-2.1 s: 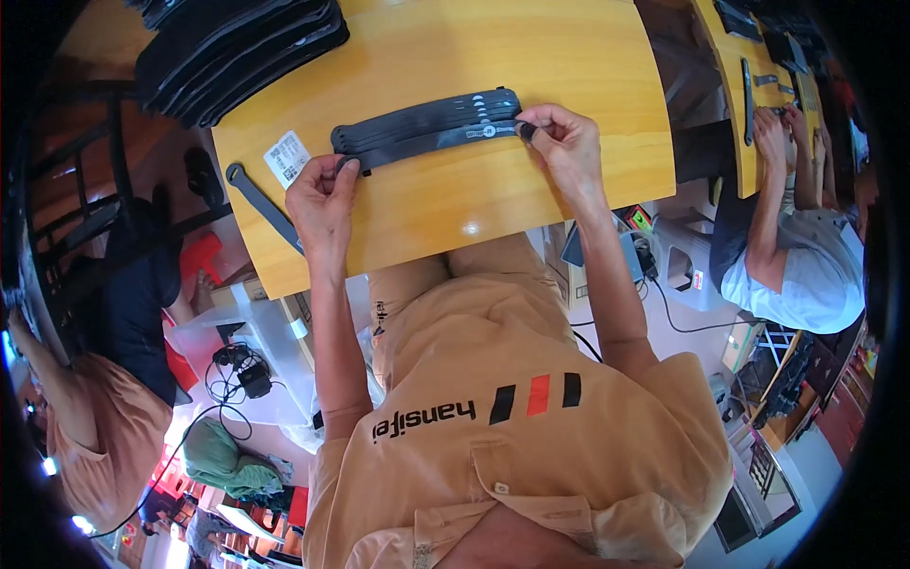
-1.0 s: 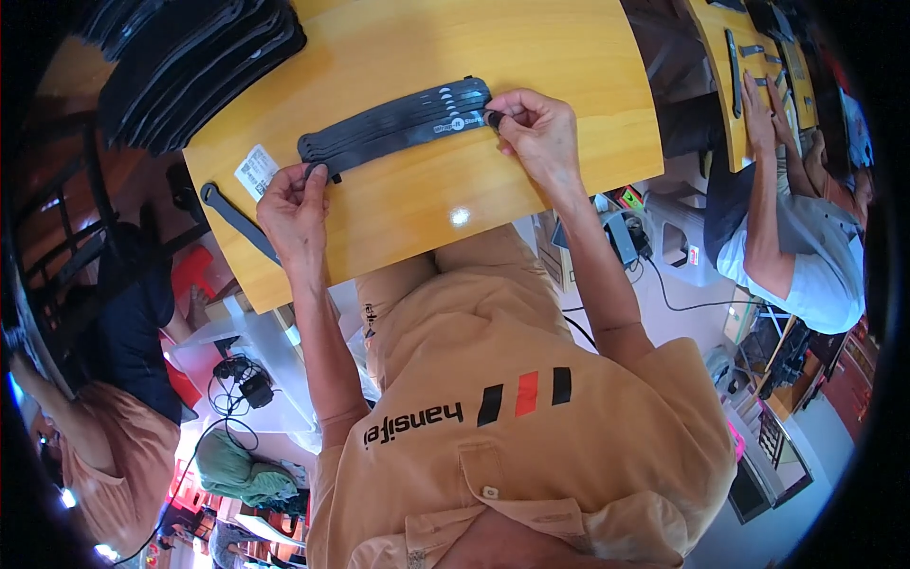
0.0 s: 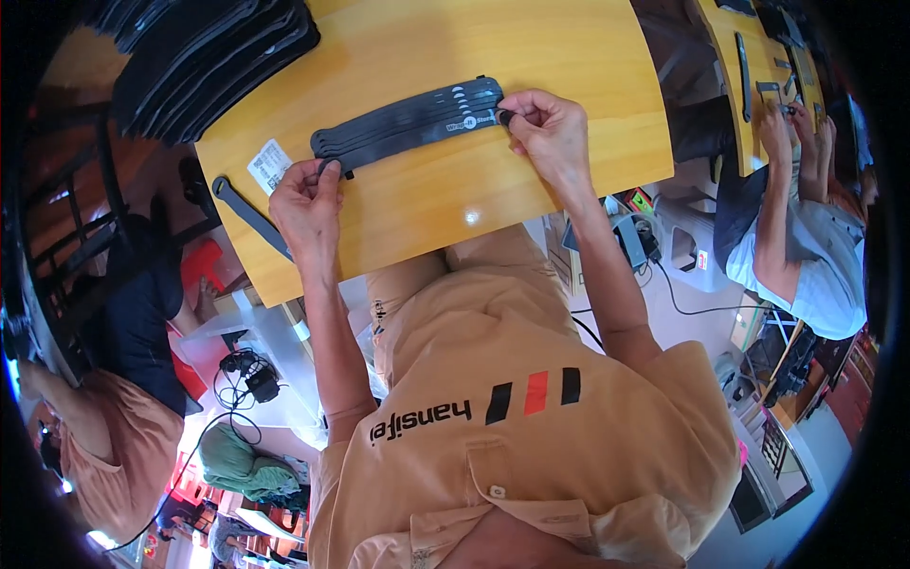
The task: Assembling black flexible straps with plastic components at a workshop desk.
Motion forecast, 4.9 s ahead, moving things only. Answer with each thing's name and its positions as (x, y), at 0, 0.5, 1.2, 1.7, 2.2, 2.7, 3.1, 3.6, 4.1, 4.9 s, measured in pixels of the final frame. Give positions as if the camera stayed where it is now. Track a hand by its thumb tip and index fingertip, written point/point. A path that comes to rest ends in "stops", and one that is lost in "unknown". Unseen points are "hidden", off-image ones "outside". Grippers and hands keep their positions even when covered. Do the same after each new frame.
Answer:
bunch of black straps stuck together: (252, 218) (252, 218) (252, 218) (252, 218) (252, 218) (270, 227) (279, 230) (302, 277) (300, 274) (285, 265)
left hand: (332, 163)/(326, 166) (334, 162)/(325, 168) (319, 159)/(304, 159) (432, 147)/(384, 93) (322, 180)/(261, 167) (320, 265)/(339, 262) (322, 275)/(332, 268) (351, 302)/(357, 291) (371, 304)/(377, 302) (382, 305)/(381, 309)
right hand: (507, 114)/(501, 106) (507, 116)/(501, 106) (526, 105)/(516, 94) (451, 141)/(448, 80) (461, 131)/(459, 75) (355, 258)/(314, 258) (355, 269)/(324, 269) (389, 294)/(357, 294) (404, 295)/(374, 293) (408, 300)/(393, 299)

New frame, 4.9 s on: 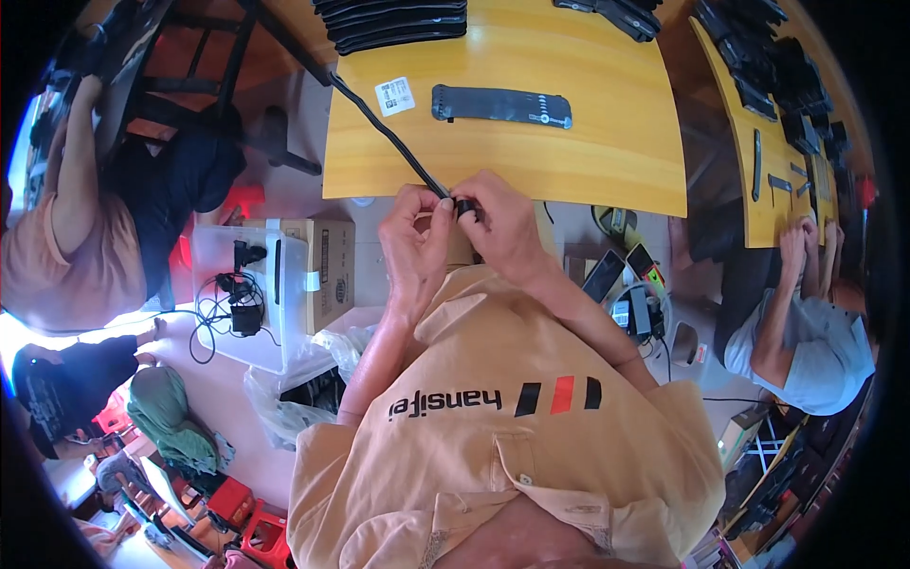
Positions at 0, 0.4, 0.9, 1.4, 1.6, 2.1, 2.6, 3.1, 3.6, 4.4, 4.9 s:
bunch of black straps stuck together: (390, 135) (403, 143) (398, 143) (463, 173) (487, 192) (499, 197) (349, 214) (384, 140) (377, 125) stops
black strap with white logo: hidden hidden hidden hidden hidden hidden (775, 152) (730, 119) (697, 139) (547, 213) (505, 156)
left hand: (446, 202)/(441, 208) (446, 193)/(443, 217) (436, 193)/(438, 222) (450, 252)/(438, 281) (456, 250)/(442, 287) (469, 229)/(464, 266) (285, 259)/(283, 294) (368, 186)/(403, 207) (325, 176)/(348, 167) (544, 216)/(535, 220) (446, 154)/(446, 158)
right hand: (467, 207)/(460, 194) (464, 207)/(464, 193) (460, 199)/(455, 190) (484, 266)/(469, 282) (503, 224)/(519, 263) (511, 202)/(512, 245) (802, 195)/(799, 213) (730, 181)/(729, 159) (724, 191)/(723, 160) (583, 222)/(569, 206) (592, 165)/(587, 160)

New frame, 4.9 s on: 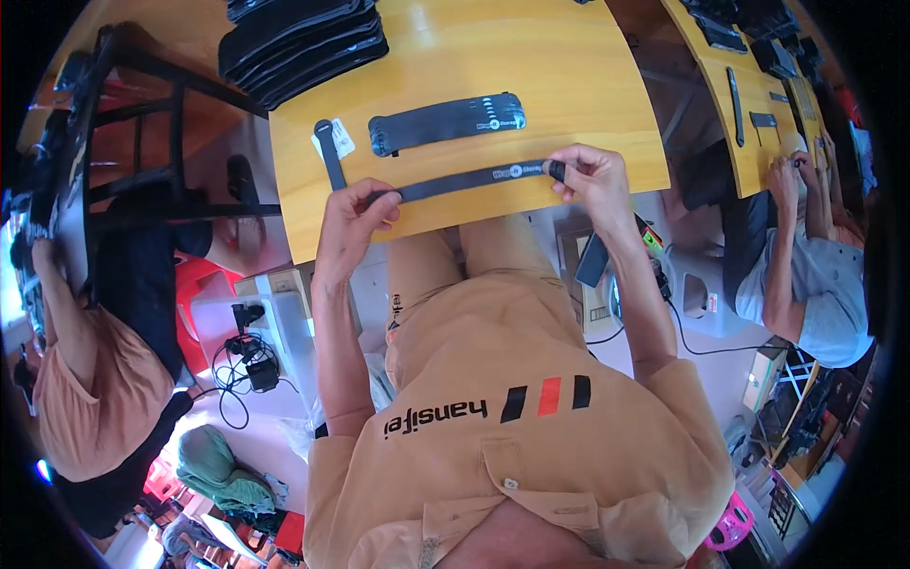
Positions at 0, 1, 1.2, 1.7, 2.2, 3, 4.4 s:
black strap with white logo: (458, 181) (451, 139) stops
left hand: (396, 195)/(399, 197) (384, 153)/(379, 157) (383, 154)/(379, 158) (384, 153)/(377, 156) (382, 154)/(375, 157) (383, 152)/(375, 156) (493, 171)/(474, 116)
right hand: (555, 163)/(548, 159) (531, 133)/(525, 127) (530, 134)/(524, 129) (532, 134)/(524, 130) (530, 133)/(523, 129) (530, 132)/(523, 129) (513, 164)/(503, 125)

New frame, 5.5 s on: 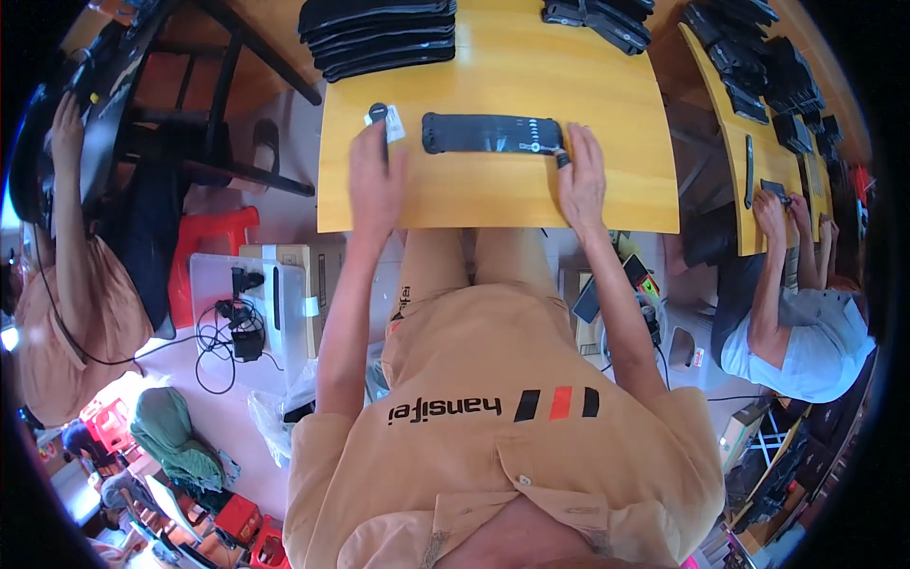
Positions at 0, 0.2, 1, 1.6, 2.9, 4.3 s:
bunch of black straps stuck together: (380, 128) (380, 128) (388, 190) (406, 189) (391, 183) (382, 170)
left hand: (404, 149)/(379, 126) (380, 208)/(354, 199) (377, 237)/(379, 227) (396, 236)/(397, 223) (400, 236)/(408, 218) (433, 236)/(427, 226)
right hand: (564, 162)/(569, 128) (559, 187)/(545, 156) (420, 245)/(400, 226) (429, 247)/(419, 232) (445, 248)/(428, 237) (469, 257)/(455, 245)

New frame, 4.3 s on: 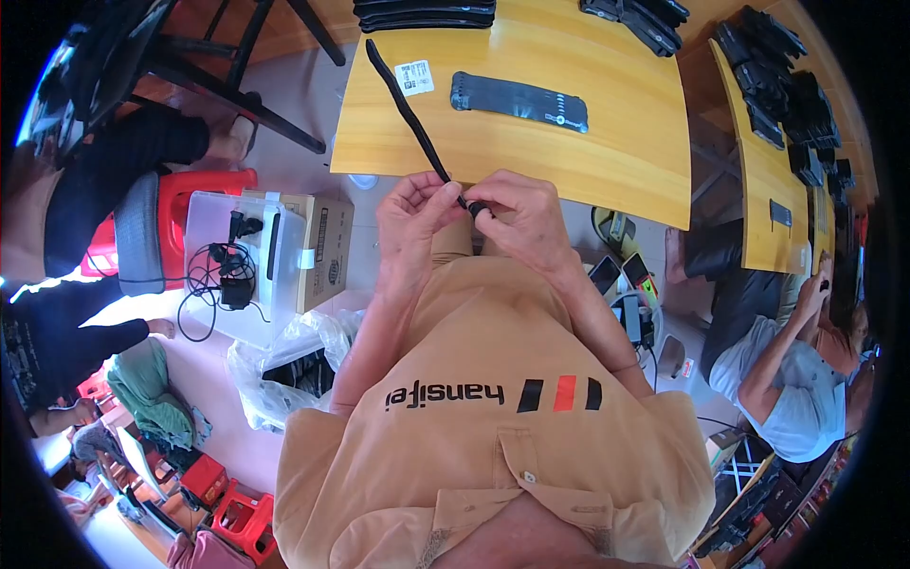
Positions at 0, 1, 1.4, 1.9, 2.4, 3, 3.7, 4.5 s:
bunch of black straps stuck together: (408, 114) (426, 141) (408, 137) (410, 141) (409, 151) (422, 128) (414, 134) (422, 119)
left hand: (452, 184)/(445, 176) (451, 207)/(448, 210) (445, 208)/(450, 208) (442, 205)/(448, 213) (445, 212)/(452, 216) (446, 196)/(442, 213) (430, 193)/(432, 213) (435, 191)/(437, 215)
right hand: (485, 211)/(473, 196) (467, 209)/(468, 200) (462, 210)/(458, 200) (457, 219)/(455, 204) (461, 210)/(462, 198) (462, 207)/(459, 196) (451, 206)/(441, 199) (451, 195)/(443, 182)

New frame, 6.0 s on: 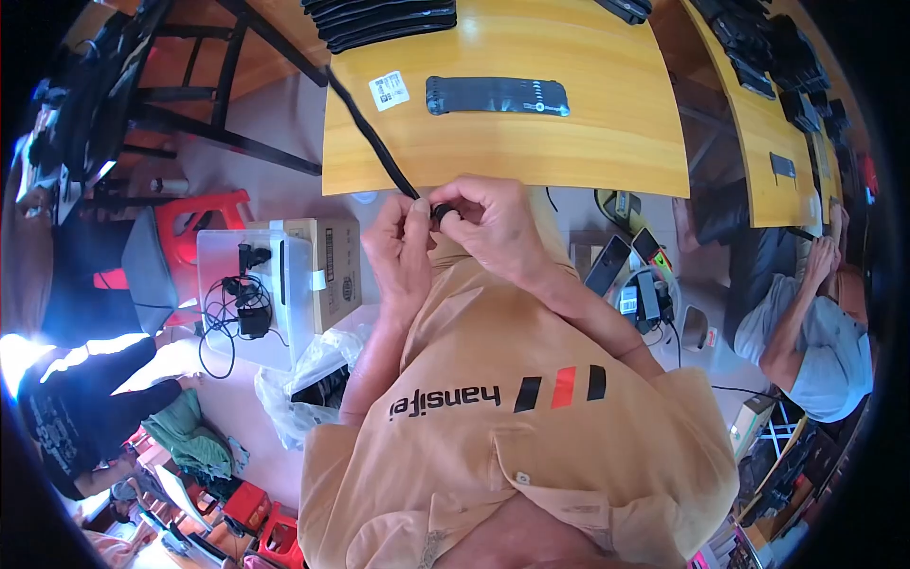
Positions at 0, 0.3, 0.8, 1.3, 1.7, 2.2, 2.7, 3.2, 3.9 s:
bunch of black straps stuck together: (371, 137) (380, 133) (388, 118) (395, 142) (437, 157) (445, 176) (460, 171) (429, 232) (378, 130)
black strap with white logo: hidden hidden hidden hidden hidden hidden hidden (639, 155) (711, 89)
left hand: (420, 199)/(425, 219) (408, 190)/(415, 216) (426, 191)/(424, 209) (414, 191)/(421, 215) (413, 226)/(411, 251) (429, 209)/(432, 242) (444, 214)/(448, 244) (307, 247)/(306, 273) (366, 177)/(395, 197)
right hand: (443, 213)/(430, 205) (441, 204)/(429, 192) (447, 196)/(440, 184) (443, 197)/(433, 193) (447, 244)/(440, 250) (468, 196)/(472, 231) (451, 226)/(470, 240) (737, 150)/(730, 149) (733, 147)/(730, 127)

